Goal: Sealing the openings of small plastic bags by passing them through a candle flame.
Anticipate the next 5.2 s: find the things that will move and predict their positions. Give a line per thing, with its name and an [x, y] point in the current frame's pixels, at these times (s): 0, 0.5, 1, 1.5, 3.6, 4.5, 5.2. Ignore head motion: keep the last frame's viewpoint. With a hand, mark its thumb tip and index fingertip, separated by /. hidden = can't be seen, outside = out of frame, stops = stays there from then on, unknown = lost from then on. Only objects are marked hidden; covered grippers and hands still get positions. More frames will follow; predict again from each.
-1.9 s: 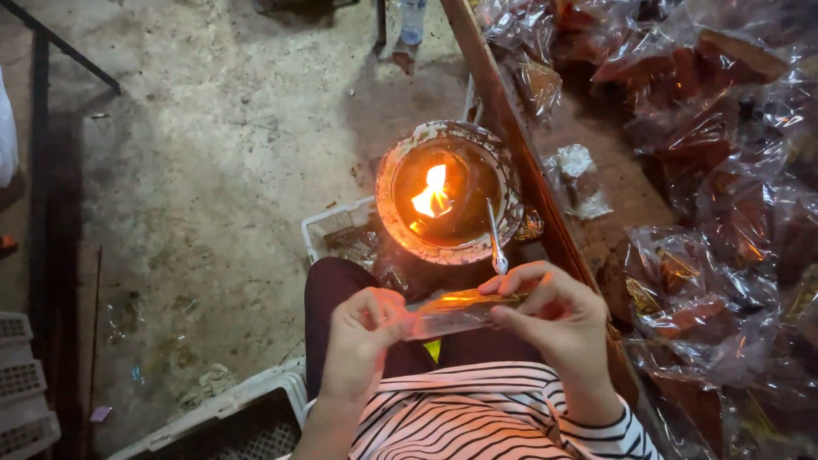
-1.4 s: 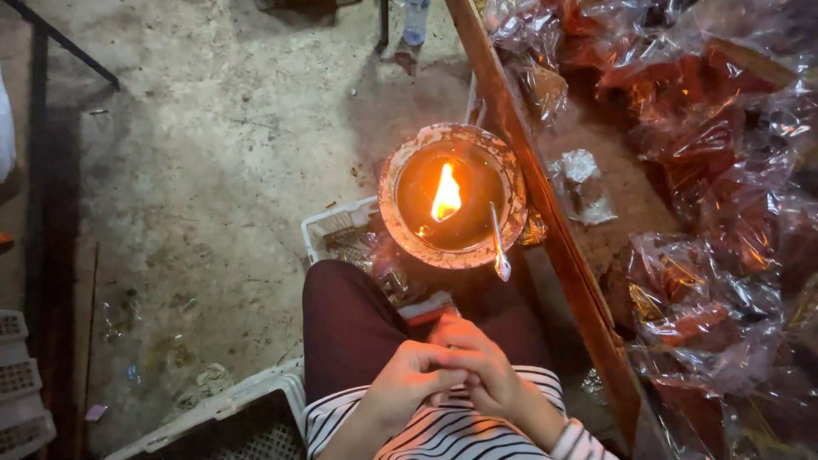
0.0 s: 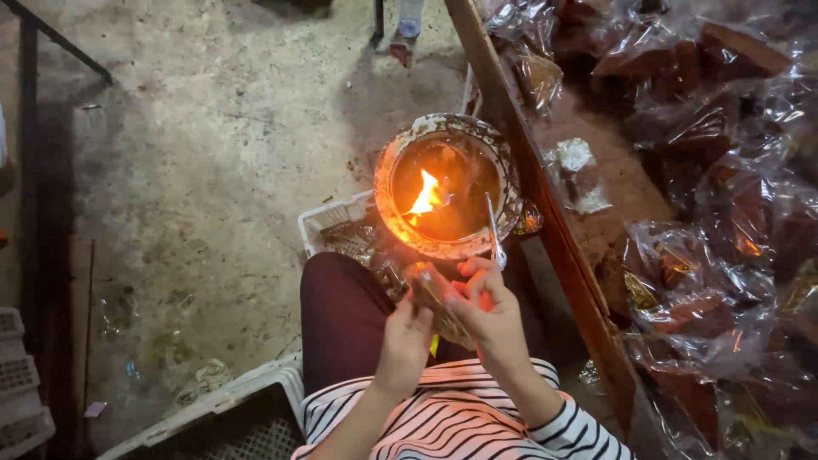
small clear bag with brown slice: [578, 175] [578, 175] [618, 153] [490, 279] hidden hidden hidden
small clear bag with brown slice: hidden hidden hidden hidden hidden [430, 295] [447, 278]
left hand: [429, 308]/[433, 276] [406, 319]/[400, 314] [413, 318]/[421, 304] [467, 307]/[464, 292] [442, 359]/[452, 348] [379, 276]/[369, 287] [444, 293]/[411, 272]
right hand: [449, 297]/[474, 310] [602, 170]/[611, 160] [613, 168]/[614, 160] [500, 289]/[480, 268] [740, 346]/[719, 327] [455, 324]/[462, 299] [491, 269]/[493, 280]

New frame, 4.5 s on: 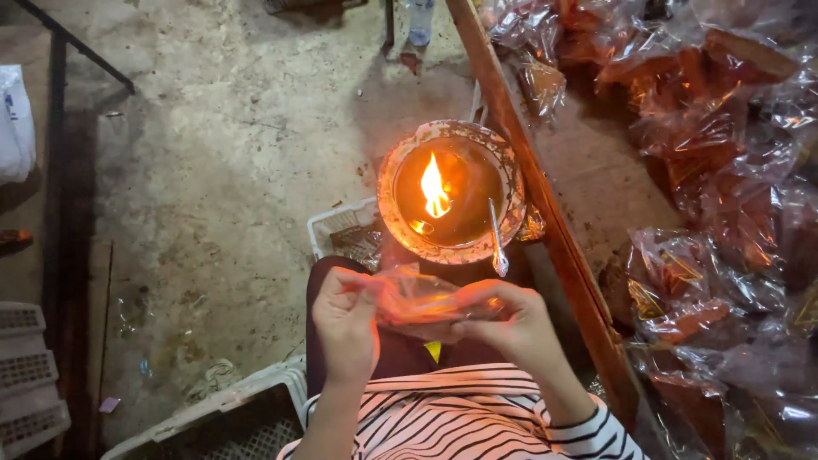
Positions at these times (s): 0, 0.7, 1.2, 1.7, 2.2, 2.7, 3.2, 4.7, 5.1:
small clear bag with brown slice: [428, 302] [445, 285] [457, 299] [458, 338] [456, 260] [425, 286] [444, 333] hidden hidden
small clear bag with brown slice: hidden hidden hidden hidden hidden hidden hidden [428, 323] [435, 306]
left hand: [377, 282]/[368, 293] [441, 300]/[408, 279] [419, 323]/[395, 323] [468, 360]/[464, 366] [488, 417]/[480, 415] [397, 286]/[439, 270] [408, 335]/[433, 304] [399, 298]/[375, 324] [423, 311]/[411, 312]
right hand: [454, 331]/[461, 306] [490, 277]/[492, 287] [501, 294]/[523, 299] [455, 356]/[450, 326] [448, 231]/[444, 244] [447, 288]/[459, 300] [467, 300]/[474, 294] [461, 342]/[463, 319] [480, 311]/[485, 310]

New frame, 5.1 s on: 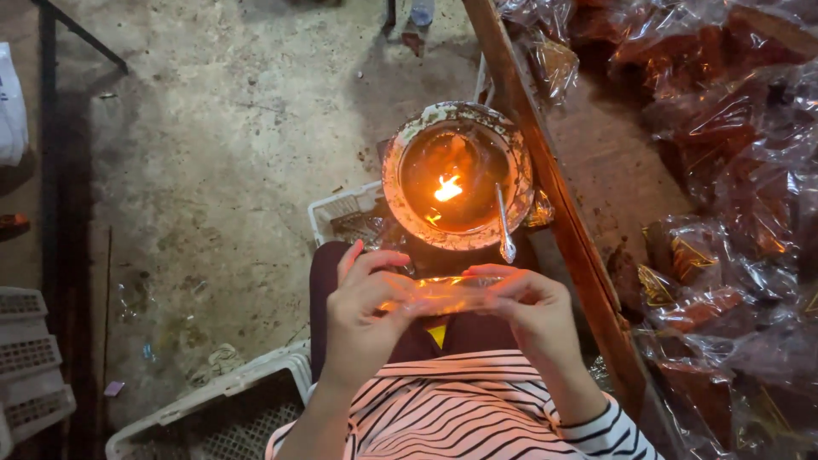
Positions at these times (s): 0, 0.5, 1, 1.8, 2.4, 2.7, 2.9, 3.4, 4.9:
small clear bag with brown slice: [441, 296] [455, 289] [481, 308] [481, 282] [479, 306] [481, 336] [465, 325] [463, 254] [442, 337]
left hand: [429, 302]/[418, 303] [419, 302]/[417, 320] [436, 316]/[428, 331] [432, 315]/[436, 301] [437, 331]/[424, 333] [483, 395]/[491, 381] [482, 385]/[489, 380] [492, 425]/[494, 436] [405, 325]/[436, 318]
right hand: [487, 302]/[491, 301] [469, 317]/[479, 286] [530, 304]/[550, 312] [535, 280]/[559, 289] [514, 309]/[545, 315] [500, 299]/[489, 290] [480, 381]/[468, 341] [462, 244]/[453, 244] [534, 276]/[527, 277]

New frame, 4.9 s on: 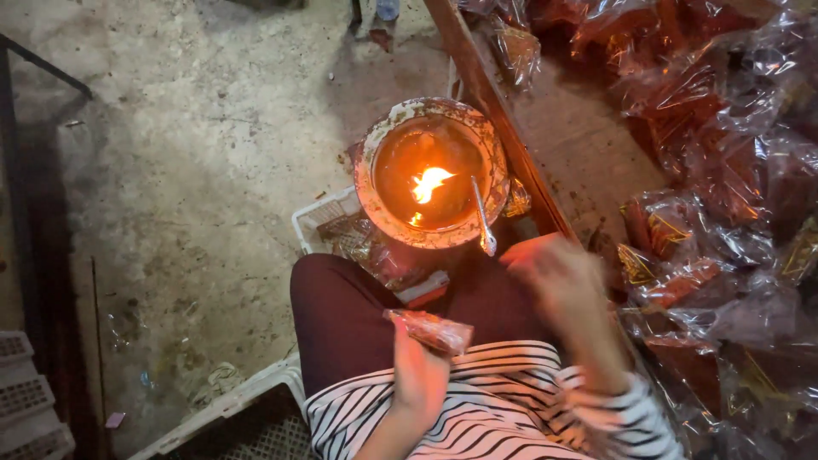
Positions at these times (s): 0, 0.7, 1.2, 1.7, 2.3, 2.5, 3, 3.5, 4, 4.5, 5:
small clear bag with brown slice and yellow label: [665, 230] [535, 280] [448, 313] [437, 310] [418, 295] [417, 299] [444, 312] [473, 302] [456, 359] [461, 245] [449, 245]
left hand: [393, 322]/[424, 311] [382, 308]/[395, 292] [445, 311]/[419, 331] [399, 317]/[377, 326] [389, 317]/[348, 311] [399, 312]/[376, 263] [406, 339]/[399, 348] [444, 347]/[445, 334] [467, 389]/[493, 393] [492, 432]/[501, 448] [455, 316]/[496, 332]

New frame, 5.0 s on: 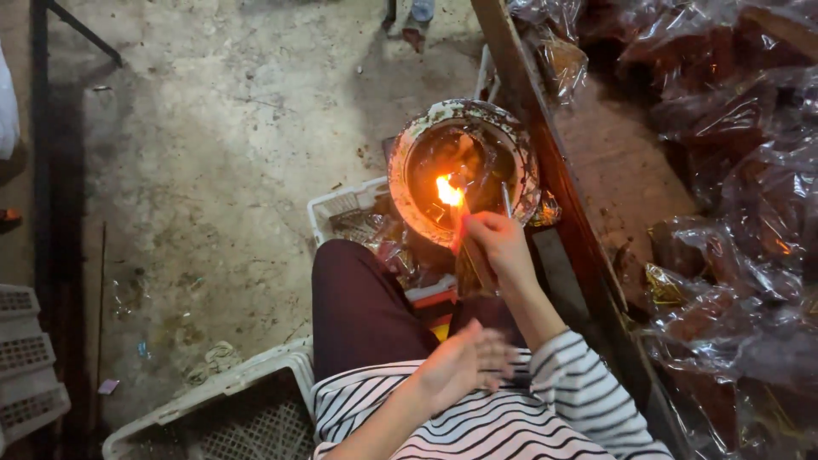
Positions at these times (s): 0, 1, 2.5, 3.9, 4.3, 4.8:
small clear bag with brown slice and yellow label: [470, 249] [441, 289] hidden hidden hidden hidden
small clear bag with brown slice and yellow label: [667, 286] hidden [497, 308] [502, 288] [453, 369] [452, 339]
left hand: [472, 320]/[511, 341] [401, 299]/[426, 292] [492, 317]/[483, 287] [451, 360]/[451, 297] [435, 322]/[450, 330] [437, 316]/[434, 319]
right hand: [465, 221]/[465, 241] [621, 261]/[605, 230] [522, 298]/[535, 301] [490, 330]/[509, 280] [469, 377]/[438, 338] [466, 348]/[433, 305]

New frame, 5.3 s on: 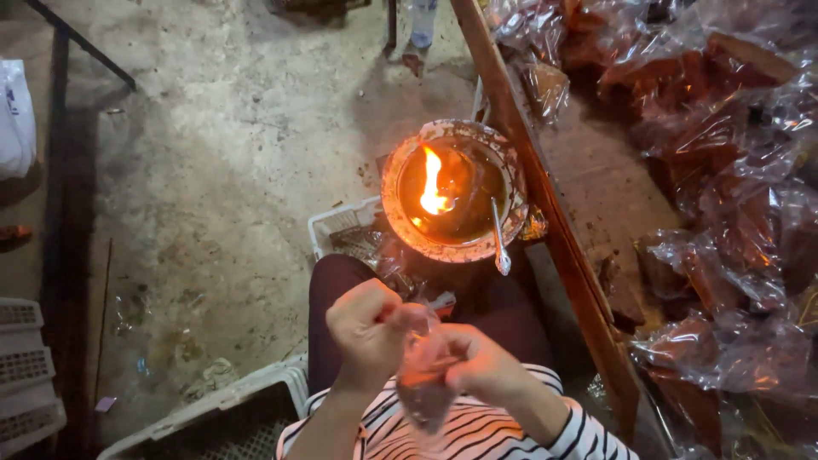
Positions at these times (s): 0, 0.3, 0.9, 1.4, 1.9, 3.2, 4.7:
small clear bag with brown slice and yellow label: [426, 368] [396, 348] [416, 303] [431, 293] [425, 300] [461, 304] [463, 262]
left hand: [410, 306]/[394, 322] [312, 283]/[347, 269] [405, 310]/[390, 317] [392, 325]/[354, 267] [404, 334]/[376, 280] [428, 344]/[407, 340] [460, 322]/[477, 322]
right hand: [441, 384]/[424, 358] [436, 364]/[440, 359] [438, 335]/[452, 278] [453, 335]/[453, 305] [456, 322]/[456, 294] [499, 265]/[514, 285] [461, 240]/[465, 255]

